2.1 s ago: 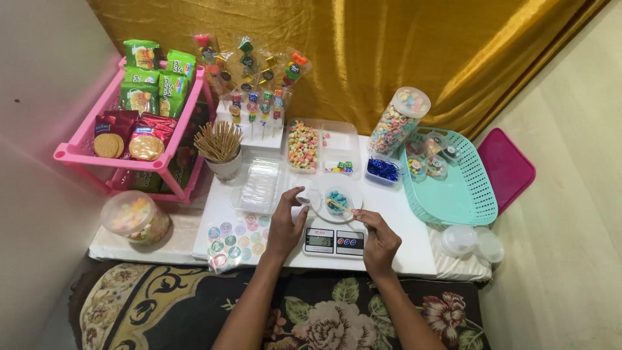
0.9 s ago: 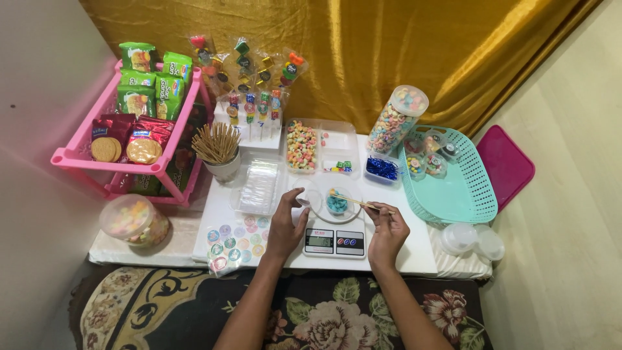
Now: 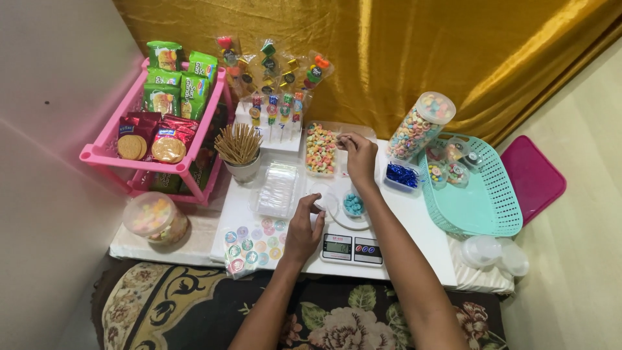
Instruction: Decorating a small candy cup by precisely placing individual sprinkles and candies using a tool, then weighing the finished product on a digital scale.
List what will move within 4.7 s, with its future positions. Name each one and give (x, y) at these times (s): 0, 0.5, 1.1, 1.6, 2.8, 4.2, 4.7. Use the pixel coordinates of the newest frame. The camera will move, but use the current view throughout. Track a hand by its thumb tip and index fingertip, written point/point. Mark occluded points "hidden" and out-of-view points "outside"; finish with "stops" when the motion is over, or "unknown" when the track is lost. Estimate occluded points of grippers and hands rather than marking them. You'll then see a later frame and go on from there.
pair of thin wooden sticks: (342, 141) (339, 143) (340, 142) (342, 137) (363, 144) (409, 208) (356, 139)
right hand: (346, 138)/(337, 140) (346, 139)/(337, 138) (344, 141)/(336, 140) (352, 136)/(342, 136) (374, 144)/(364, 142) (431, 210)/(420, 207) (357, 138)/(349, 138)

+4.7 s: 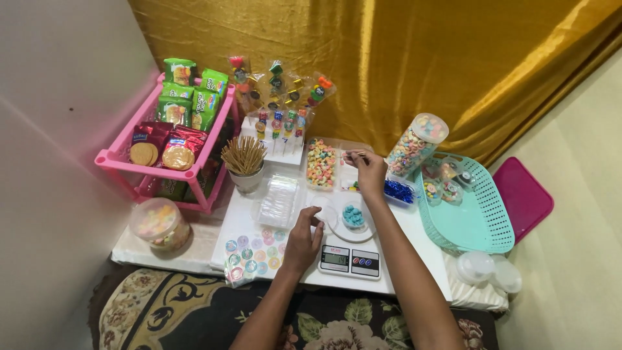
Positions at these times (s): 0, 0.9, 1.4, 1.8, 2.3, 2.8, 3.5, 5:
pair of thin wooden sticks: (354, 155) (339, 153) (367, 164) (385, 199) (390, 221) (375, 223) stops
small blue candy: hidden hidden (342, 163) (354, 196) (357, 218) hidden hidden hidden
right hand: (354, 154)/(347, 153) (340, 156)/(333, 154) (373, 163)/(365, 162) (410, 201)/(400, 199) (409, 219)/(397, 220) (384, 221)/(374, 223) (384, 219)/(373, 220) (378, 221)/(371, 221)

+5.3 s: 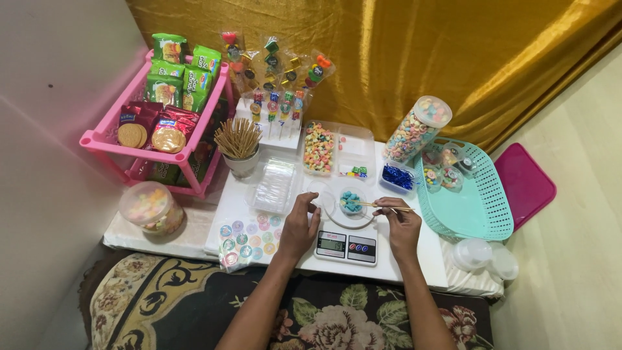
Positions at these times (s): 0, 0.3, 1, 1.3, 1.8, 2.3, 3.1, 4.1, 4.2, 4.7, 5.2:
pair of thin wooden sticks: (383, 206) (386, 205) (403, 210) (403, 218) (377, 206) (373, 212) (370, 167) (338, 132) (336, 133) (336, 132) (347, 133)
right hand: (384, 203)/(378, 205) (386, 201)/(380, 205) (408, 202)/(403, 203) (410, 215)/(406, 211) (383, 206)/(377, 207) (374, 210)/(367, 210) (384, 167)/(380, 166) (342, 133)/(338, 131) (341, 133)/(336, 131) (342, 134)/(338, 131) (353, 133)/(348, 130)

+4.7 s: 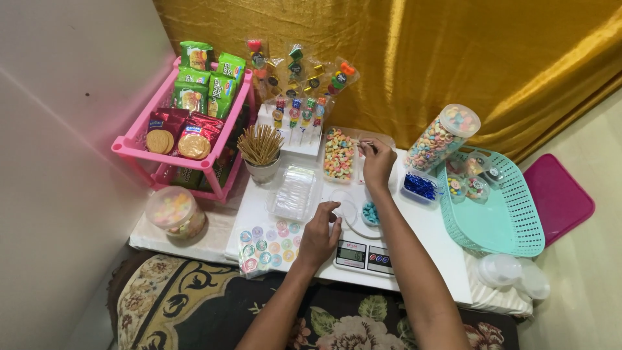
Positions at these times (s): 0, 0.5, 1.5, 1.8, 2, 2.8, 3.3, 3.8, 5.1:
pair of thin wooden sticks: (358, 142) (369, 143) (355, 143) (352, 145) (360, 145) (408, 218) (421, 221) (417, 219) (367, 146)
right hand: (364, 144)/(360, 141) (376, 143)/(370, 140) (359, 143)/(354, 142) (356, 147)/(350, 148) (366, 143)/(360, 146) (429, 217)/(419, 219) (442, 219)/(434, 222) (442, 221)/(435, 221) (368, 147)/(364, 146)

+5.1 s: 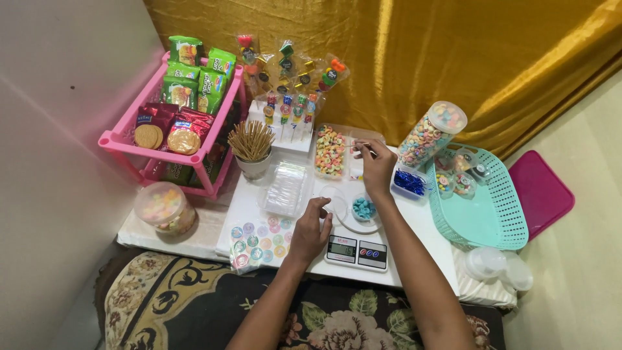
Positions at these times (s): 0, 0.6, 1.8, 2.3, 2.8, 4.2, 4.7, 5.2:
pair of thin wooden sticks: (358, 143) (334, 130) (360, 139) (371, 145) (373, 149) (356, 128) (343, 127) (339, 127)
right hand: (359, 144)/(355, 143) (336, 131)/(331, 125) (364, 128)/(363, 138) (383, 137)/(378, 141) (387, 146)/(381, 144) (362, 128)/(359, 125) (341, 128)/(338, 124) (341, 127)/(336, 123)

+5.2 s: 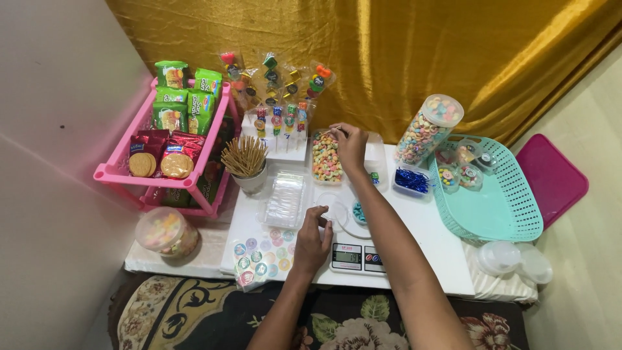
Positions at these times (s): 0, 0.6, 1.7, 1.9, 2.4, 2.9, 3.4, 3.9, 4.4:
pair of thin wooden sticks: (331, 131) (327, 133) (298, 189) (284, 185) (282, 177) (280, 178) (338, 166) (389, 213) (397, 210)
small blue candy: hidden hidden (269, 191) (269, 191) (269, 191) (269, 193) (327, 176) (367, 213) hidden
right hand: (334, 130)/(328, 127) (330, 133)/(325, 131) (308, 188)/(303, 185) (285, 185)/(281, 182) (284, 173)/(282, 170) (282, 172)/(280, 171) (337, 166)/(333, 169) (401, 211)/(390, 212) (421, 209)/(404, 210)

